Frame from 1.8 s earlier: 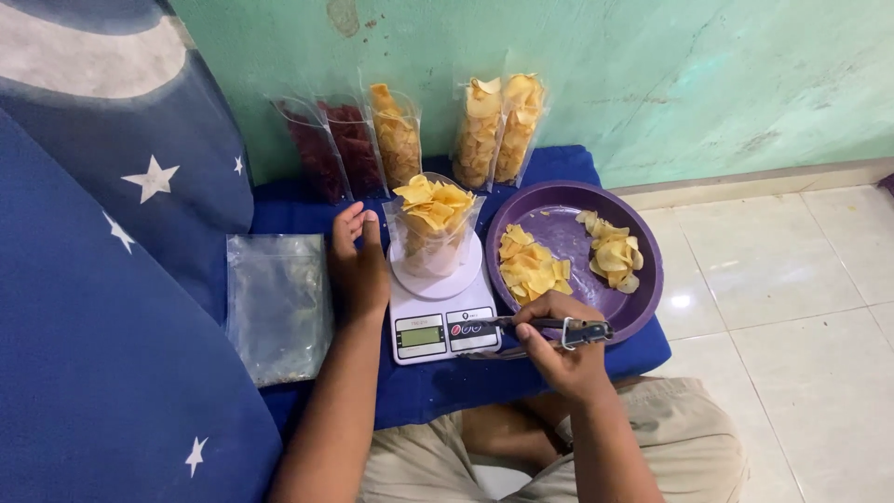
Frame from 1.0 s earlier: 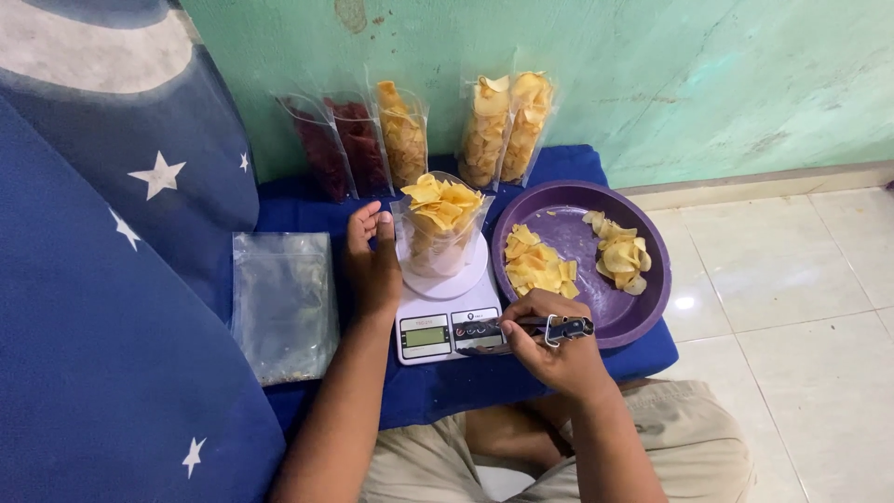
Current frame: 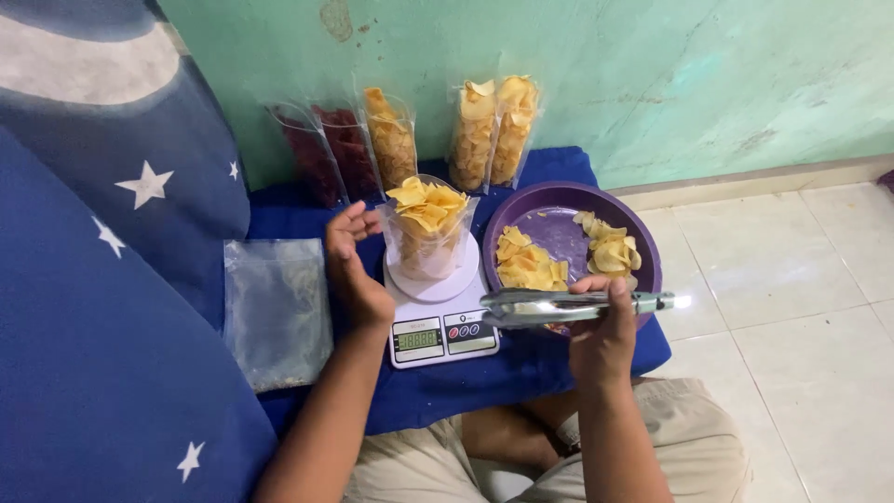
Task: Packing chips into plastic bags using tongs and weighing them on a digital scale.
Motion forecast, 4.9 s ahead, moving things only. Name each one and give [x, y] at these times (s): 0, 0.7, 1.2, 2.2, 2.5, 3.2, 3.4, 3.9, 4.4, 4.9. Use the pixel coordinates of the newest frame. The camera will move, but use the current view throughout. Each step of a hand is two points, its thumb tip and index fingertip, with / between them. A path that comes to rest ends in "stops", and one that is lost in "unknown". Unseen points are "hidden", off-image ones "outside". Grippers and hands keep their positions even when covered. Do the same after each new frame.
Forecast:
metal tongs: [573, 305] [587, 293] [584, 281] [578, 307] [501, 310] [517, 292] [530, 286] [519, 285] [532, 278] [562, 272]
clear plastic bag of yellow chips: [427, 229] [427, 229] [427, 229] [407, 217] [382, 208] [379, 207] [379, 207] [378, 204] [386, 205] [421, 215]
left hand: [340, 245]/[363, 202] [359, 204]/[357, 196] [329, 207]/[350, 195] [439, 264]/[418, 229] [424, 250]/[401, 220] [421, 246]/[397, 216] [421, 246]/[402, 218] [419, 245]/[399, 220] [424, 248]/[404, 217] [447, 270]/[416, 232]
right hand: [622, 278]/[580, 287] [639, 268]/[599, 271] [612, 266]/[599, 264] [590, 282]/[554, 288] [504, 305]/[475, 276] [480, 290]/[447, 264] [494, 275]/[460, 251] [481, 275]/[453, 251] [512, 279]/[492, 219] [562, 284]/[547, 211]

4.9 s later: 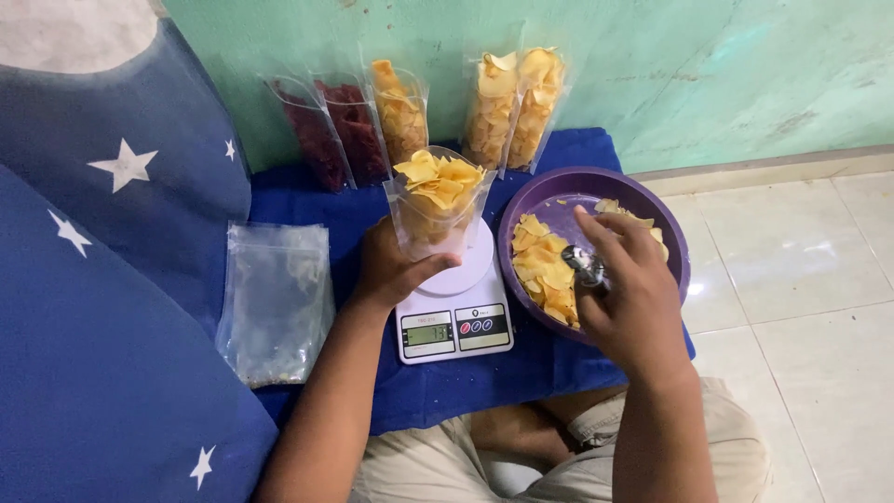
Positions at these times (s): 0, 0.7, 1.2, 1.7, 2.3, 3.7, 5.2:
metal tongs: [590, 271] [662, 286] [628, 270] [658, 257] [633, 211] [670, 272] [651, 303]
left hand: [464, 263]/[432, 221] [425, 248]/[407, 185] [450, 261]/[429, 208] [451, 253]/[430, 217] [448, 253]/[428, 217] [401, 255]/[426, 210] [432, 256]/[423, 206]
right hand: [588, 283]/[578, 204] [714, 258]/[661, 254] [624, 294]/[658, 241] [611, 280]/[698, 237] [568, 228]/[638, 182] [630, 260]/[674, 257] [590, 332]/[683, 273]

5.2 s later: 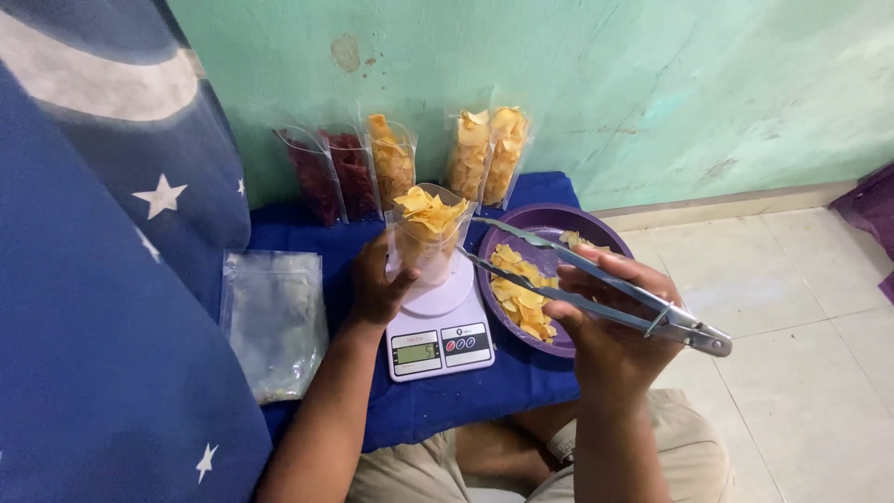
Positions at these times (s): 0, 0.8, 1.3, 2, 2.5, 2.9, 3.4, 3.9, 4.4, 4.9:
metal tongs: [594, 291] [636, 330] [619, 311] [609, 260] [610, 214] [597, 231] [573, 247] [587, 242] [549, 233] [535, 232]
left hand: [419, 274]/[410, 233] [351, 240]/[394, 227] [353, 236]/[400, 230] [368, 252]/[402, 228] [386, 265]/[401, 224] [390, 265]/[403, 225] [401, 271]/[402, 224] [404, 274]/[400, 228] stops
right hand: [550, 318]/[615, 265] [586, 342]/[659, 300] [578, 324]/[643, 281] [570, 285]/[635, 234] [568, 245]/[630, 182] [552, 268]/[605, 207] [523, 279]/[572, 220] [537, 270]/[585, 212] [496, 263]/[529, 205] [481, 262]/[514, 208]

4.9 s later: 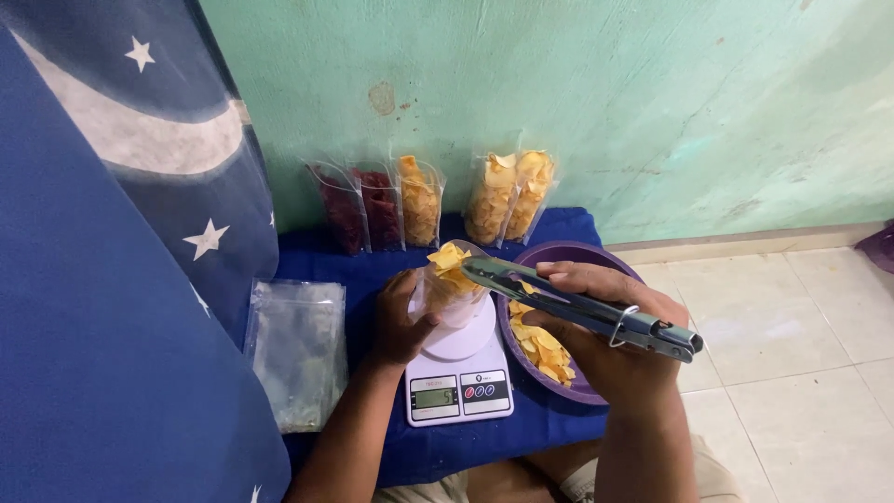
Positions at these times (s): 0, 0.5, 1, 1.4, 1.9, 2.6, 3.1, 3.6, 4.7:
metal tongs: [580, 306] [584, 308] [634, 329] [689, 342] [642, 334] [653, 334] [667, 351] [622, 346] [594, 334]
left hand: [444, 321]/[437, 274] [442, 321]/[435, 282] [445, 320]/[439, 286] [444, 321]/[441, 283] [394, 300]/[434, 273] [416, 309]/[437, 278] [418, 309]/[433, 286] [426, 315]/[439, 281] [430, 316]/[444, 280]
right hand: [525, 329]/[560, 282] [532, 326]/[567, 287] [587, 349]/[645, 313] [645, 355]/[706, 327] [599, 329]/[634, 322] [611, 347]/[651, 309] [615, 368]/[678, 326] [567, 363]/[628, 323] [550, 353]/[602, 329]

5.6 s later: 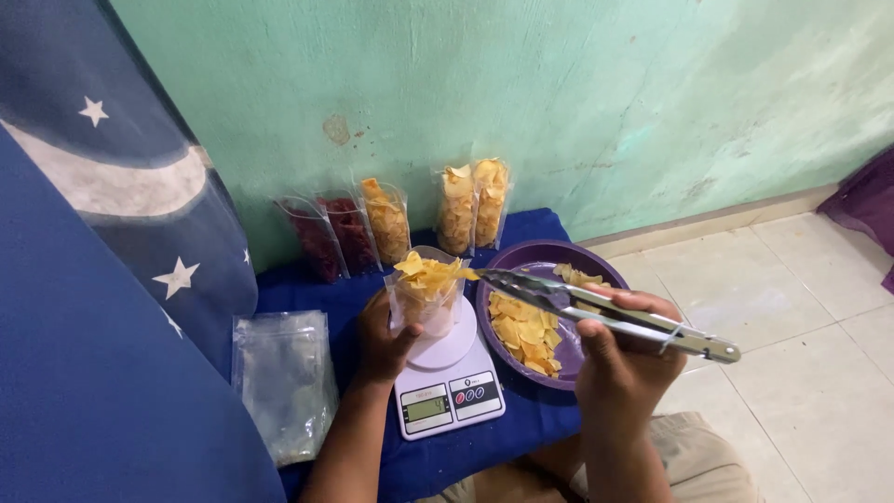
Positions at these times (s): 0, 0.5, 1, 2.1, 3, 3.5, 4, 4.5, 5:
metal tongs: [603, 312] [628, 312] [595, 318] [537, 335] [542, 315] [572, 313] [616, 324] [583, 322] [568, 320]
left hand: [424, 328]/[419, 303] [442, 332]/[421, 296] [450, 332]/[418, 317] [449, 331]/[421, 302] [450, 329]/[413, 319] [451, 329]/[413, 319] [441, 331]/[417, 301] [379, 302]/[409, 281] [378, 291]/[401, 279]
right hand: [580, 328]/[623, 301] [604, 324]/[637, 301] [555, 328]/[587, 305] [498, 358]/[528, 320] [499, 324]/[540, 302] [541, 318]/[584, 302] [594, 335]/[623, 315] [557, 326]/[591, 308] [558, 316]/[571, 303]

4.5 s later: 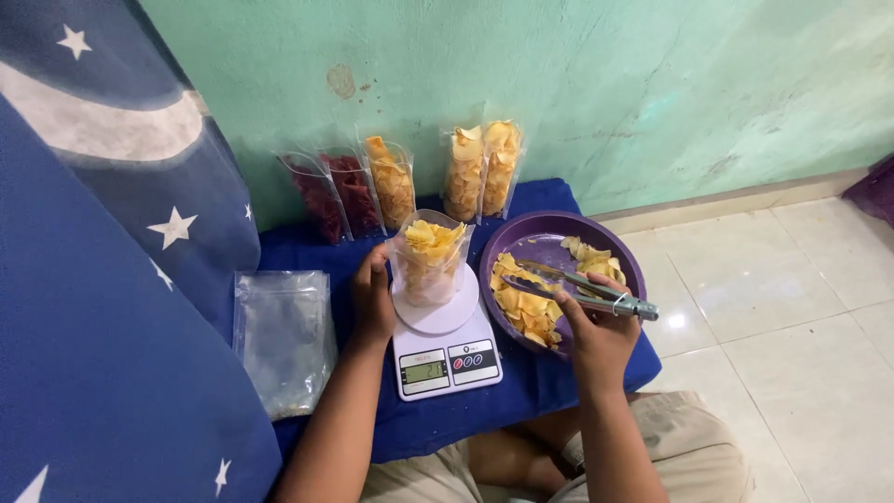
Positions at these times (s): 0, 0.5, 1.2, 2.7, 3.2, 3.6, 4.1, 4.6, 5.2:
metal tongs: [580, 291] [565, 289] [553, 285] [579, 274] [611, 294] [619, 307] [553, 327] [545, 321] [543, 324]
left hand: [372, 262]/[404, 243] [372, 251]/[397, 240] [376, 247]/[398, 235] [390, 255]/[398, 241] [389, 257]/[397, 242] [392, 257]/[402, 245] [386, 260]/[401, 245] [373, 257]/[394, 240] [378, 259]/[400, 258]
right hand: [552, 294]/[589, 277] [555, 284]/[570, 272] [553, 277]/[563, 267] [571, 269]/[589, 257] [585, 282]/[618, 284] [595, 300]/[631, 296] [524, 335]/[563, 315] [515, 333]/[554, 306] [514, 337]/[550, 309]

